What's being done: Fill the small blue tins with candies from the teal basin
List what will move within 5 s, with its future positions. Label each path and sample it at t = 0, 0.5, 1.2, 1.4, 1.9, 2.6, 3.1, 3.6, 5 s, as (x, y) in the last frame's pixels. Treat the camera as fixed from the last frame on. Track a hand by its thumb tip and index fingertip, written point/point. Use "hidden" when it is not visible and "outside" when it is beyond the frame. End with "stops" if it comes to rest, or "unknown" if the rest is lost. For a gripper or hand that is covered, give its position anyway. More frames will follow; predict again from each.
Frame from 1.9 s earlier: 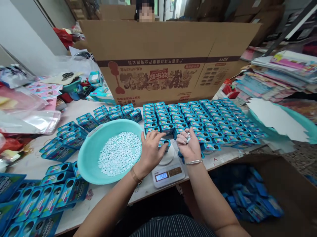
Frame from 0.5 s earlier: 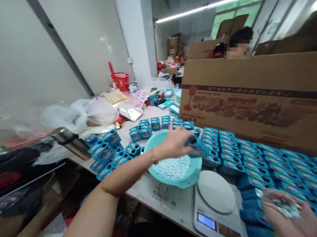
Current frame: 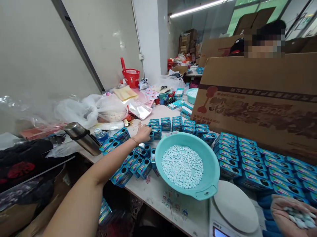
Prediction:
small blue tin: (145, 169) (144, 170) (157, 189) (219, 213) (248, 201) (248, 201) (252, 201) (248, 200) (248, 199)
handful of pale candies: hidden (299, 220) outside outside outside outside (293, 211) (287, 207) (291, 207)
left hand: (149, 137)/(151, 135) (151, 163)/(148, 148) (155, 192)/(157, 173) (208, 209)/(218, 185) (244, 200)/(235, 159) (220, 190)/(212, 162) (256, 212)/(258, 188) (256, 210)/(256, 198) (250, 209)/(251, 191)

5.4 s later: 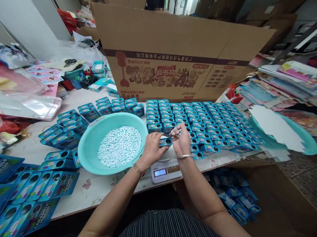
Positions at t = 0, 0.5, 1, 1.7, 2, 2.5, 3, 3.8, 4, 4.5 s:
small blue tin: (165, 142) (164, 142) (164, 144) (164, 144) (164, 143) (165, 142) (161, 141) (18, 121) (21, 130) (40, 132)
handful of pale candies: (179, 132) (188, 133) (207, 138) (199, 144) (194, 145) (174, 143) (165, 143) (177, 141) (180, 140) (186, 139)
left hand: (167, 147)/(166, 135) (166, 147)/(164, 135) (151, 149)/(150, 136) (161, 155)/(159, 139) (164, 148)/(163, 140) (161, 146)/(169, 138) (154, 145)/(162, 144) (18, 122)/(5, 113) (34, 124)/(26, 121) (42, 113)/(38, 104)
right hand: (185, 119)/(179, 130) (191, 123)/(190, 129) (209, 129)/(210, 135) (200, 133)/(203, 140) (199, 135)/(199, 140) (178, 131)/(177, 137) (168, 131)/(168, 136) unknown

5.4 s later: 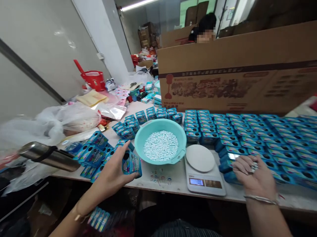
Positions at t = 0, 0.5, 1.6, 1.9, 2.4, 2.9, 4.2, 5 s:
small blue tin: (130, 163) (208, 150) (204, 151) (204, 151) (204, 150) (203, 155) (204, 154) (206, 156)
handful of pale candies: (253, 167) (257, 173) (231, 175) (216, 187) (241, 182) (249, 177) (241, 152) (230, 154)
left hand: (136, 171)/(131, 142) (200, 156)/(222, 146) (182, 175)/(190, 171) (213, 188)/(224, 178) (207, 155)/(203, 138) (203, 162)/(202, 142) (202, 161)/(201, 140) (200, 159)/(203, 152)
right hand: (247, 155)/(256, 162) (256, 160)/(261, 168) (229, 159)/(233, 168) (213, 172)/(216, 177) (237, 166)/(241, 175) (247, 163)/(253, 172) (241, 138)/(244, 147) (236, 144)/(235, 150)

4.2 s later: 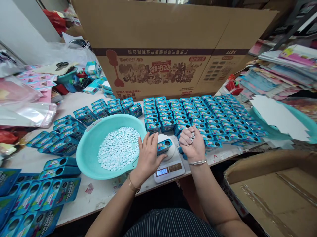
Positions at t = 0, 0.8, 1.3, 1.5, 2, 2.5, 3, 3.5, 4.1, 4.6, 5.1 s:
small blue tin: (164, 146) (166, 147) (173, 150) (172, 148) (171, 147) (164, 140) (166, 141) (165, 142) (166, 141) (173, 147) (174, 151)
handful of pale candies: (192, 137) (184, 139) (174, 146) (173, 146) (170, 145) (185, 142) (204, 144) (202, 143) (196, 141) (177, 149) (176, 149)
left hand: (163, 153)/(159, 133) (161, 151)/(163, 144) (165, 149)/(171, 148) (164, 147)/(170, 145) (161, 148)/(170, 143) (167, 142)/(164, 133) (165, 146)/(157, 123) (154, 146)/(136, 123) (164, 147)/(162, 132) (168, 149)/(175, 140) (164, 151)/(174, 145)
right hand: (191, 124)/(194, 132) (188, 129)/(187, 135) (174, 133)/(174, 141) (173, 134)/(173, 140) (173, 133)/(173, 140) (192, 130)/(193, 137) (205, 135)/(208, 139) (204, 133)/(206, 137) (197, 130)/(199, 135) (179, 137)/(180, 141) (175, 137)/(179, 141)

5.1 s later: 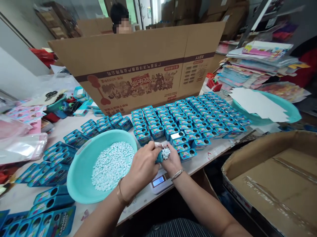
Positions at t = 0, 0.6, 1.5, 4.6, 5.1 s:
small blue tin: (159, 157) (152, 147) (145, 153) hidden hidden
handful of pale candies: (166, 153) (179, 149) (190, 143) hidden (170, 152)
left hand: (151, 158)/(161, 150) (152, 149)/(151, 142) (142, 153)/(116, 138) (16, 184)/(4, 169) (76, 221)/(69, 208)
right hand: (164, 142)/(167, 145) (177, 139)/(179, 142) (186, 133)/(191, 137) unknown

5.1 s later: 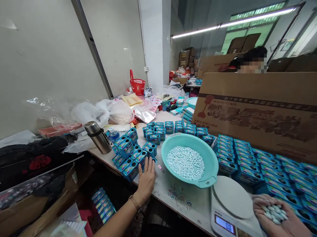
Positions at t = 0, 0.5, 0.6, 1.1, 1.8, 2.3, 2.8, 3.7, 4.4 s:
small blue tin: (144, 165) (188, 178) (202, 182) (251, 189) (251, 185) (244, 189) (262, 186) (196, 145) (192, 147)
handful of pale candies: (275, 214) (293, 227) (289, 224) outside (313, 222) (299, 208) (274, 214) (201, 156) (206, 150)
right hand: (269, 196)/(279, 200) (290, 212)/(303, 222) (292, 213)/(303, 223) outside (311, 204)/outside (301, 192)/(305, 200) (284, 206)/(285, 208) (204, 150)/(205, 151) (211, 143)/(209, 146)

